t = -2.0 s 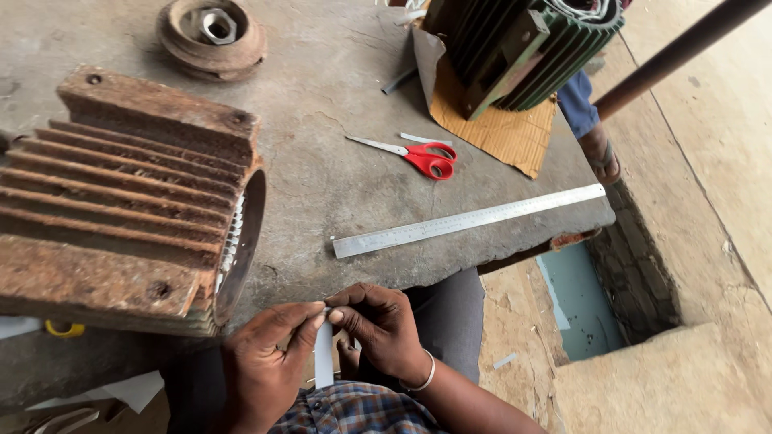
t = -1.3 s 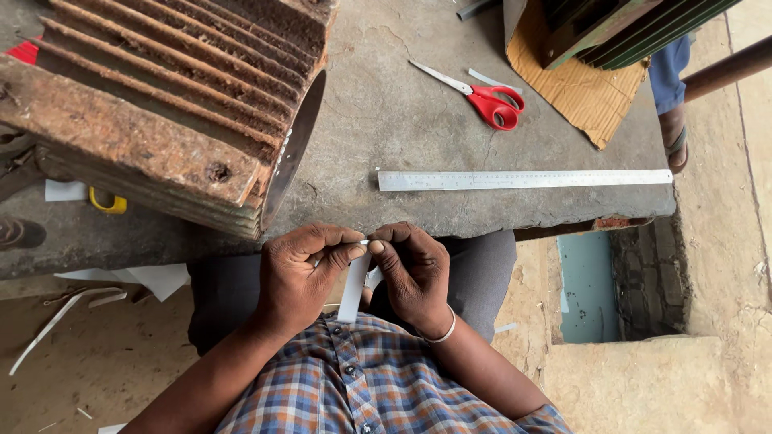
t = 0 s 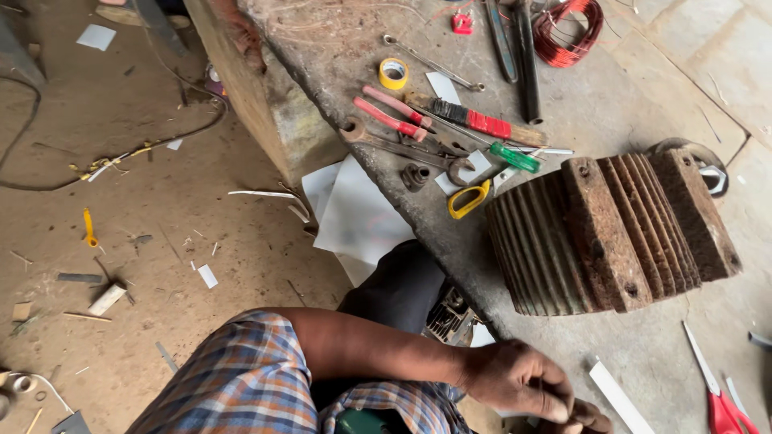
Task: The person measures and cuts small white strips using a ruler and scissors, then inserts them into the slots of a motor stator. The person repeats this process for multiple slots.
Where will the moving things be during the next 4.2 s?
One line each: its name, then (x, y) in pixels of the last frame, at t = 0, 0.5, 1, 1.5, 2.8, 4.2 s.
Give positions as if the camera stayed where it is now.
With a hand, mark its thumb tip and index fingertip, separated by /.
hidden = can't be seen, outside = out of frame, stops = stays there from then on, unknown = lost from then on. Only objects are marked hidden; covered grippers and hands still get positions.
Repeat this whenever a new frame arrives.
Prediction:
white insulation strip: hidden hidden (521, 418) outside outside (585, 414)
steel ruler: (622, 400) (622, 400) (622, 400) (622, 400) (622, 400) outside
left hand: (557, 414)/(558, 408) (550, 416)/(551, 403) (563, 412)/(568, 397) (543, 411)/(554, 403) outside outside
right hand: (577, 412)/(579, 398) (607, 417)/(615, 416) (570, 415)/(571, 419) (545, 433)/(547, 421) outside outside

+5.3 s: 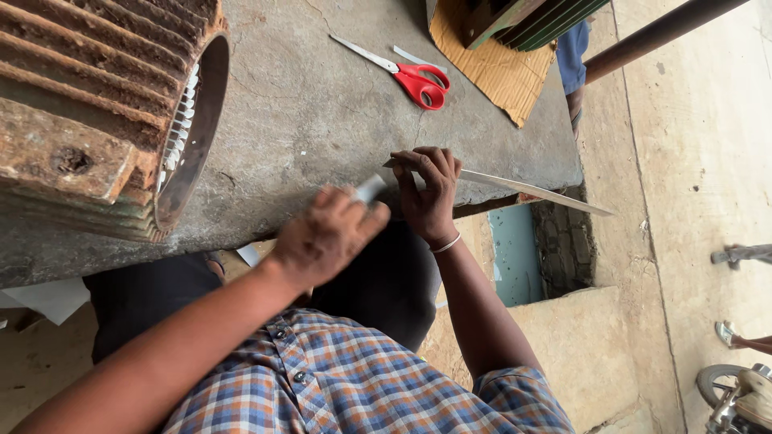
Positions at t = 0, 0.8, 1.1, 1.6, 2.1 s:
white insulation strip: (368, 189) (351, 194) (348, 190) (347, 190) (345, 161)
steel ruler: (504, 183) (500, 175) (489, 170) (486, 165) (464, 169)
left hand: (359, 218)/(374, 206) (378, 237)/(378, 193) (361, 225)/(375, 190) (352, 221)/(363, 190) (359, 242)/(350, 243)
right hand: (395, 169)/(393, 155) (389, 184)/(383, 165) (385, 185)/(377, 170) (384, 189)/(375, 172) (361, 172)/(351, 151)

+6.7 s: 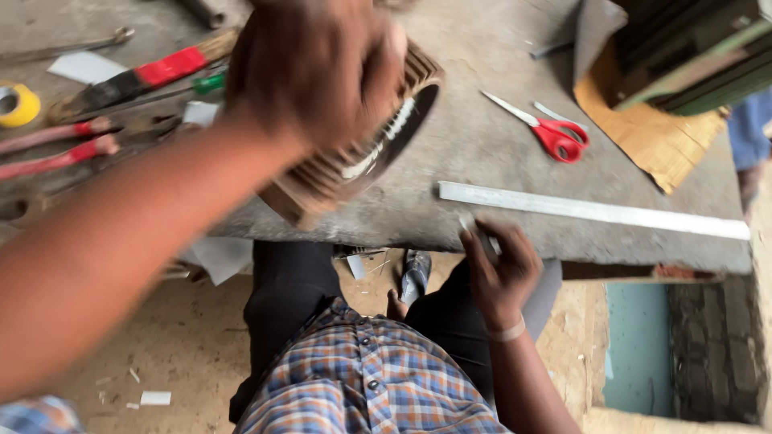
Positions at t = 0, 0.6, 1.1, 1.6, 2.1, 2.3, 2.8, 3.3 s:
white insulation strip: (468, 225) (398, 146) (395, 137) (397, 142) (399, 147) (397, 137) (395, 143) hidden
rusty finned motor stator: (344, 127) (348, 129) (346, 123) (345, 128) (349, 123) (352, 126) (352, 133) (364, 143)
left hand: (411, 64)/(382, 67) (384, 118)/(355, 110) (403, 69)/(382, 77) (399, 72)/(383, 78) (396, 76)/(372, 81) (392, 78)/(371, 78) (377, 79)/(348, 86) (378, 109)/(342, 115)
right hand: (466, 231)/(478, 219) (398, 155)/(402, 148) (392, 152)/(395, 142) (391, 155)/(397, 144) (397, 161)/(400, 153) (397, 161)/(398, 151) (396, 155)/(396, 146) (399, 151)/(401, 138)

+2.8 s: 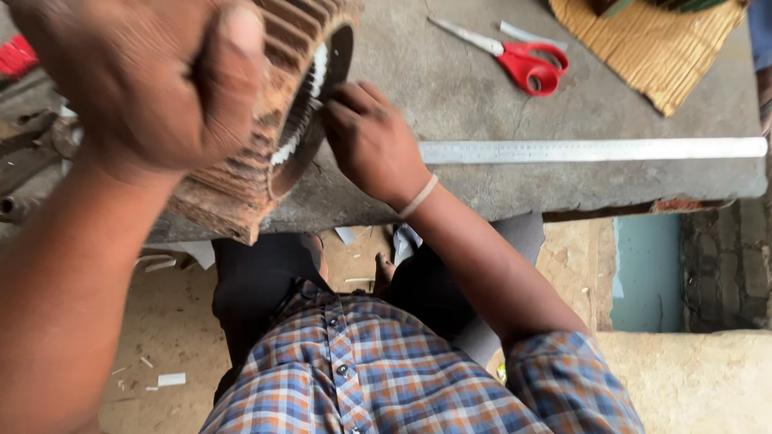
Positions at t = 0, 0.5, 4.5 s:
rusty finned motor stator: (223, 108) (247, 118) outside
left hand: (225, 28)/(208, 42) (242, 72)/(213, 83) outside
right hand: (321, 119)/(319, 107) (325, 113)/(320, 96) (545, 121)/(549, 120)

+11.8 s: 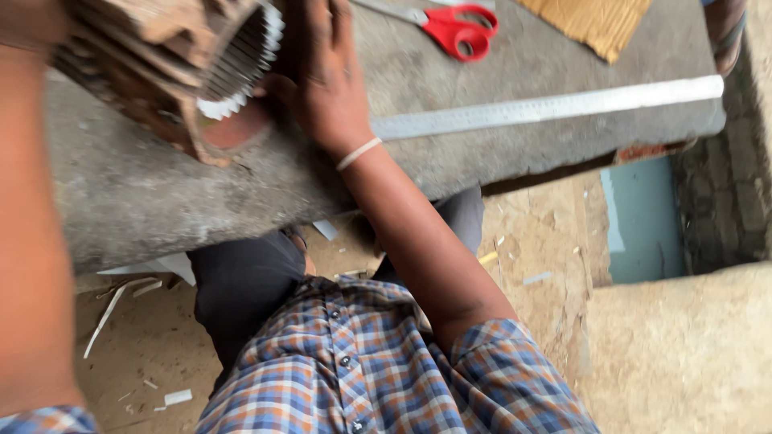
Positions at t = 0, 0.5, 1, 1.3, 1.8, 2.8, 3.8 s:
rusty finned motor stator: (169, 60) (171, 72) (252, 36) outside outside outside outside
right hand: (266, 86)/outside (267, 85)/outside (357, 29)/(342, 2) outside stops

